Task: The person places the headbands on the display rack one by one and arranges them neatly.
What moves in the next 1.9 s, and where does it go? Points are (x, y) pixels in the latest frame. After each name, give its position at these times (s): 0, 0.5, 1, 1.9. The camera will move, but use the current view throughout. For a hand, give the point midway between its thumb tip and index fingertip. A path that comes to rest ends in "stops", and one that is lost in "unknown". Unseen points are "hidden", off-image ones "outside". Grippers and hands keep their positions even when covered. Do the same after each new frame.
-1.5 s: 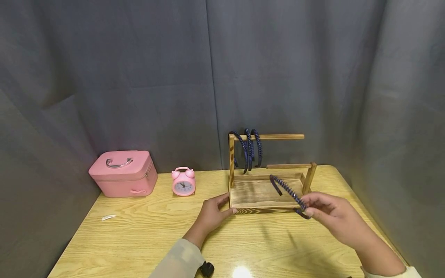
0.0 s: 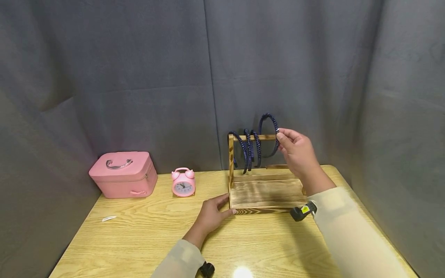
dark blue beaded headband: (273, 120) (265, 136) stops
right hand: (273, 133) (266, 144) stops

